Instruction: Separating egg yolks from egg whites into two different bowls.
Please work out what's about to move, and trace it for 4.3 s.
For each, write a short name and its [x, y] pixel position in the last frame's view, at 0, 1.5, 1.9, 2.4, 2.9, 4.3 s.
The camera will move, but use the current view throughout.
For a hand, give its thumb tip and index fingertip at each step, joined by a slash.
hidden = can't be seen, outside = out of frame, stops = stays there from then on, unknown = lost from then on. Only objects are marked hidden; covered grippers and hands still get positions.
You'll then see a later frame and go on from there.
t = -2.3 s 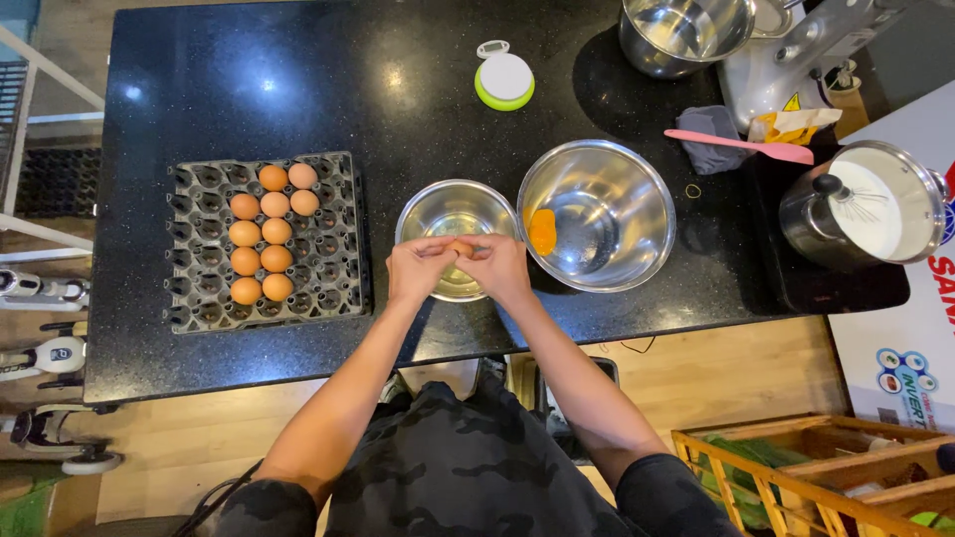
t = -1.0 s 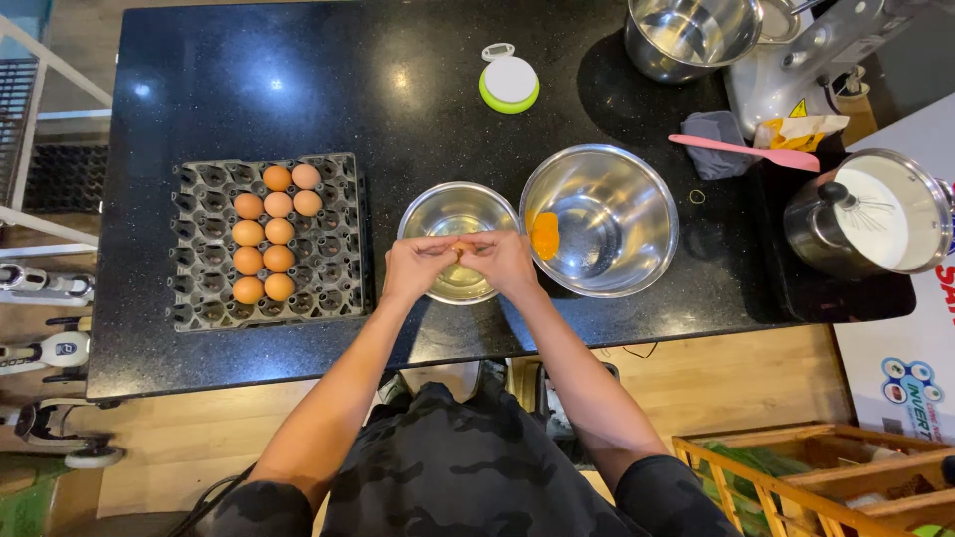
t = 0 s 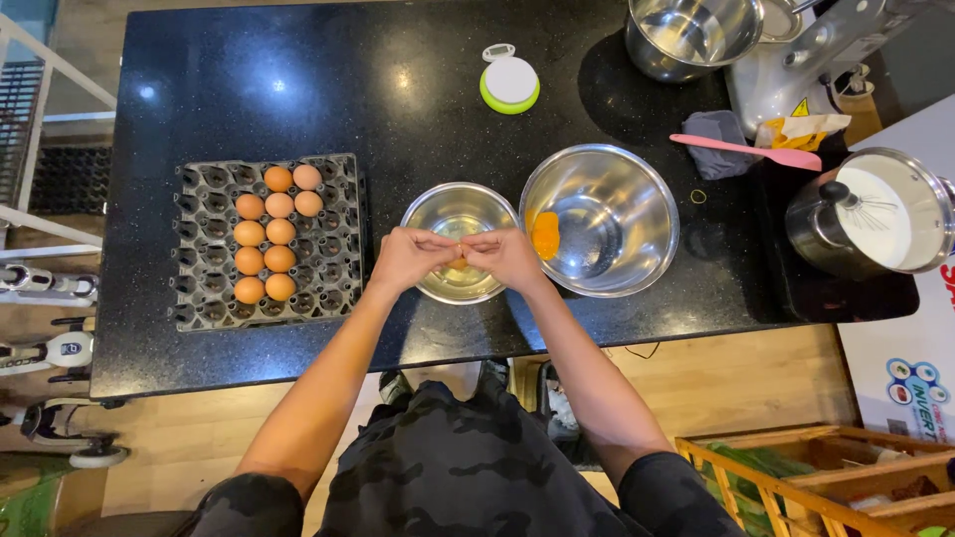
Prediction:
brown egg: [460, 254] [463, 232] [465, 228] [465, 227] [475, 229] [456, 219]
left hand: [457, 252]/[451, 244] [448, 241]/[453, 218] [447, 238]/[448, 214] [447, 237]/[453, 212] [462, 229]/[473, 207] [437, 226]/[441, 202]
right hand: [462, 253]/[463, 241] [476, 232]/[478, 213] [483, 231]/[482, 207] [478, 239]/[482, 210] [484, 240]/[490, 217] [467, 230]/[470, 201]

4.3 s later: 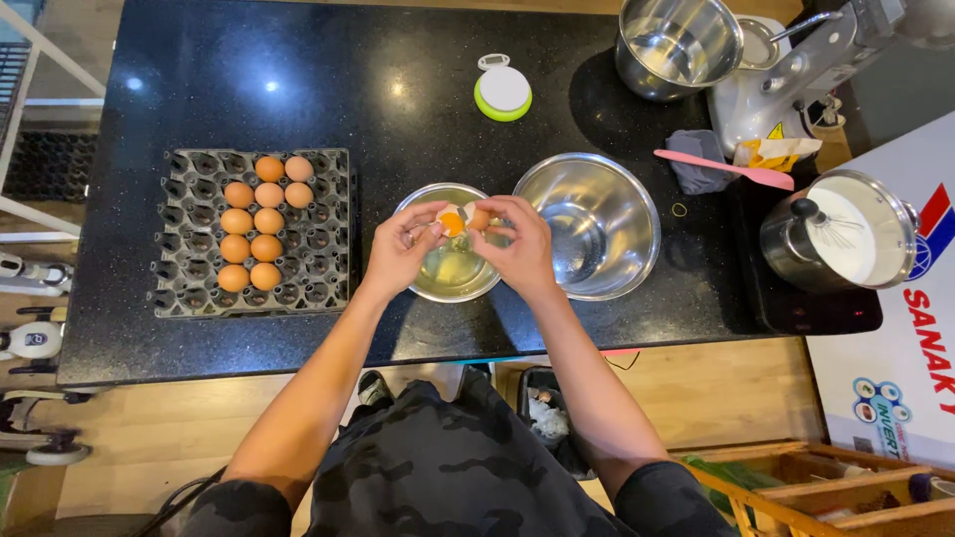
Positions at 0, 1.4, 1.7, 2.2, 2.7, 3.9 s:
brown egg: [460, 221] [450, 233] [450, 228] [452, 234] [411, 249] [410, 251]
left hand: [441, 228]/[444, 205] [427, 233]/[437, 213] [422, 232]/[430, 212] [427, 236]/[436, 214] [393, 241]/[401, 217] [391, 247]/[394, 225]
right hand: [471, 232]/[476, 204] [465, 248]/[466, 221] [473, 239]/[475, 213] [473, 244]/[470, 219] [433, 276]/[419, 257] [433, 278]/[424, 254]

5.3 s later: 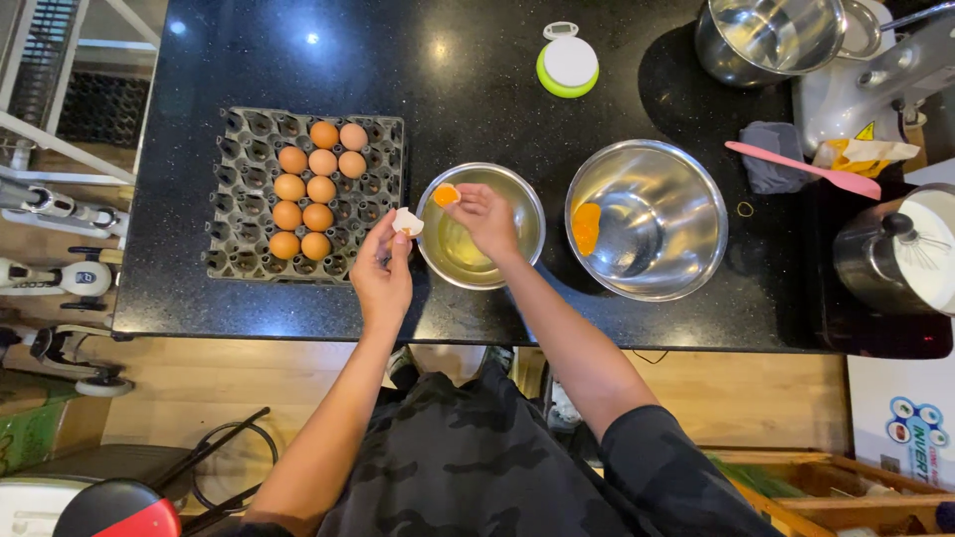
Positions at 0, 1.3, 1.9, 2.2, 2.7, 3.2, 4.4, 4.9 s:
brown egg: [410, 222] [379, 213] [568, 220] [653, 217] [681, 229] [701, 235] [713, 240] [672, 355]
left hand: [403, 235]/[393, 212] [367, 227]/[357, 202] [560, 224]/[569, 201] [638, 214]/[651, 198] [681, 200]/[703, 187] [713, 212]/[752, 179] [730, 232]/[772, 192] [475, 223]/[463, 219]
right hand: [449, 206]/[458, 189] [422, 239]/[424, 218] [629, 230]/[639, 207] [650, 231]/[667, 204] [680, 248]/[693, 215] [684, 246]/[701, 216] [690, 252]/[704, 227] [693, 366]/[699, 361]

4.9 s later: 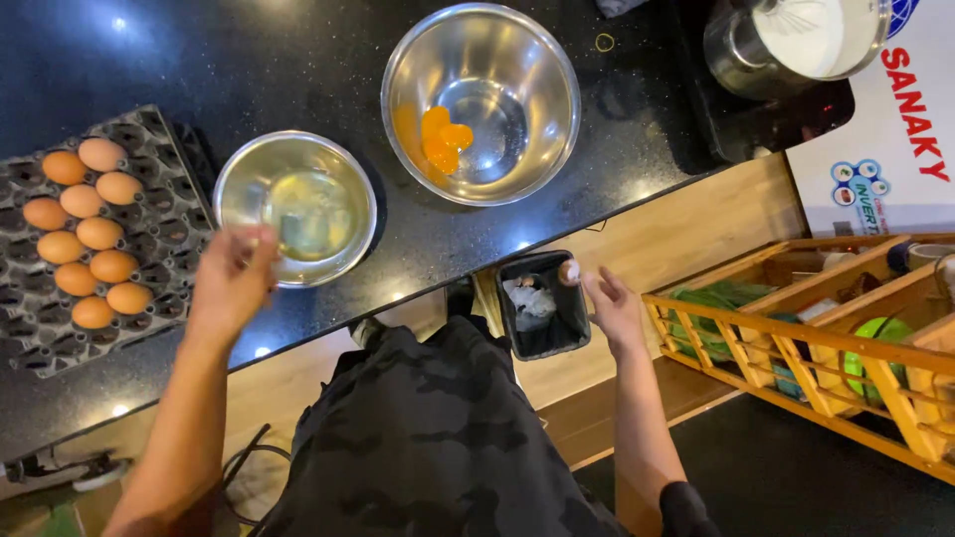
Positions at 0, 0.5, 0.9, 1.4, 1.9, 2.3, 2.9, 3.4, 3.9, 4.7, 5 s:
brown egg: [118, 188] [118, 188] [118, 188] [134, 207] [278, 224] [385, 213] [387, 213] [354, 206] [348, 209] [348, 206] [343, 202]
small steel bowl: [295, 207] [320, 209] [344, 202] stops
left hand: [272, 237]/[267, 234] [307, 270]/[281, 296] [317, 272]/[287, 285] [92, 231]/[76, 207] [240, 249]/[181, 202] [288, 261]/[267, 239] [293, 263]/[277, 241] [306, 242]/[296, 208] [310, 237]/[302, 217] [301, 230]/[303, 210] [299, 228]/[299, 201]
right hand: [589, 277]/[600, 266] [576, 152]/[621, 137] [525, 171]/[556, 122] [297, 225]/[294, 195] [272, 263]/[257, 220] [337, 240]/[328, 206] [350, 246]/[339, 211] [327, 207]/[326, 214] [315, 239]/[309, 208] [331, 216]/[326, 196] [323, 209]/[317, 188]

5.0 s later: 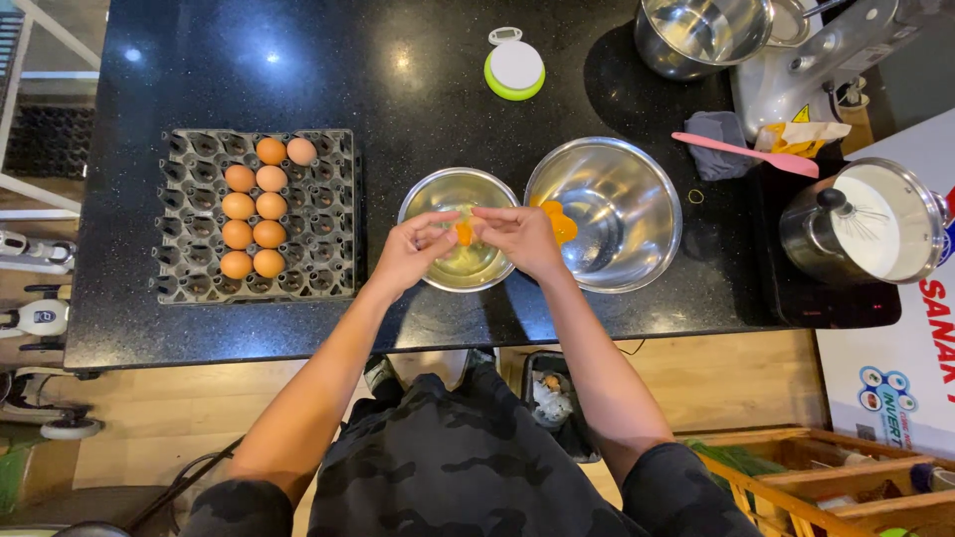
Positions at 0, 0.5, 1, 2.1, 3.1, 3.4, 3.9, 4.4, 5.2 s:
brown egg: [464, 231] [468, 220] [478, 213] [477, 220] [461, 209] [466, 214] [470, 212] [465, 205] [470, 211]
left hand: [454, 238]/[459, 217] [452, 229]/[455, 207] [455, 228]/[458, 208] [459, 228]/[475, 197] [447, 224]/[443, 195] [447, 224]/[449, 194] [454, 224]/[465, 195] [441, 221]/[444, 191] [449, 226]/[450, 196]
right hand: [479, 229]/[475, 211] [483, 221]/[482, 199] [514, 198]/[505, 188] [501, 217]/[488, 210] [490, 200]/[492, 194] [492, 215]/[486, 203] [490, 209]/[483, 199] [497, 196]/[490, 185] [501, 195]/[487, 194]

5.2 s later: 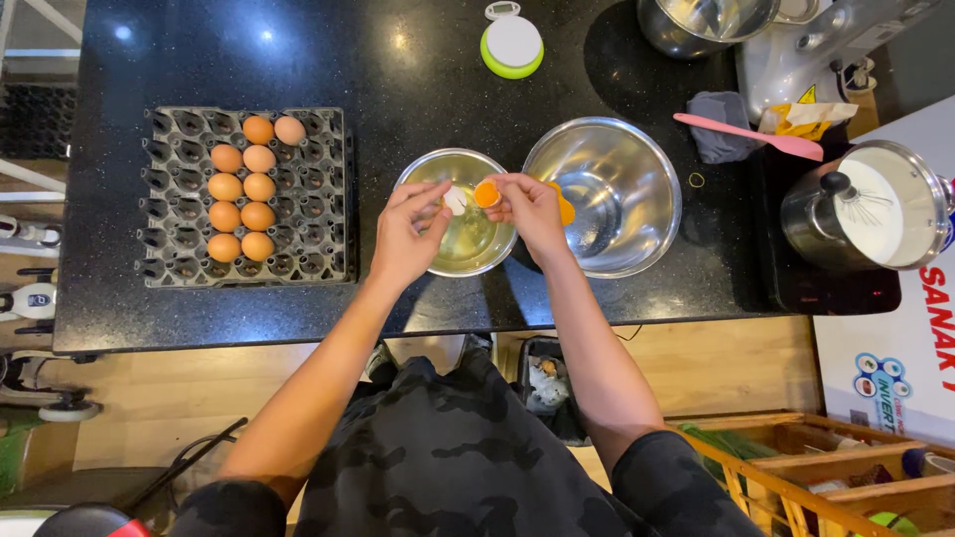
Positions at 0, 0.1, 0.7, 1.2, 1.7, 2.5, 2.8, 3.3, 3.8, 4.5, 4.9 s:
brown egg: [470, 197] [471, 197] [465, 202] [472, 199] [549, 175] [575, 213] [647, 286] hidden hidden hidden hidden
pale brown egg: [289, 131] [289, 131] [289, 131] [289, 131] [289, 131] [289, 131] [289, 131] [310, 128] [494, 236] [510, 233] [471, 232]
left hand: [448, 213]/[448, 181] [450, 215]/[453, 184] [450, 218]/[451, 191] [443, 216]/[448, 190] [434, 225]/[442, 203] [567, 214]/[582, 188] [545, 193]/[553, 159] [304, 150]/[300, 125] [500, 252]/[481, 200] [444, 261]/[438, 237] [462, 239]/[465, 217]
right hand: [502, 180]/[488, 179] [500, 181]/[486, 179] [485, 185]/[470, 180] [510, 173]/[494, 172] [562, 166]/[548, 163] [579, 202]/[564, 197] [664, 284]/[641, 266] [678, 325]/[668, 322] [514, 263]/[527, 231] [496, 245]/[501, 211] [475, 230]/[472, 220]

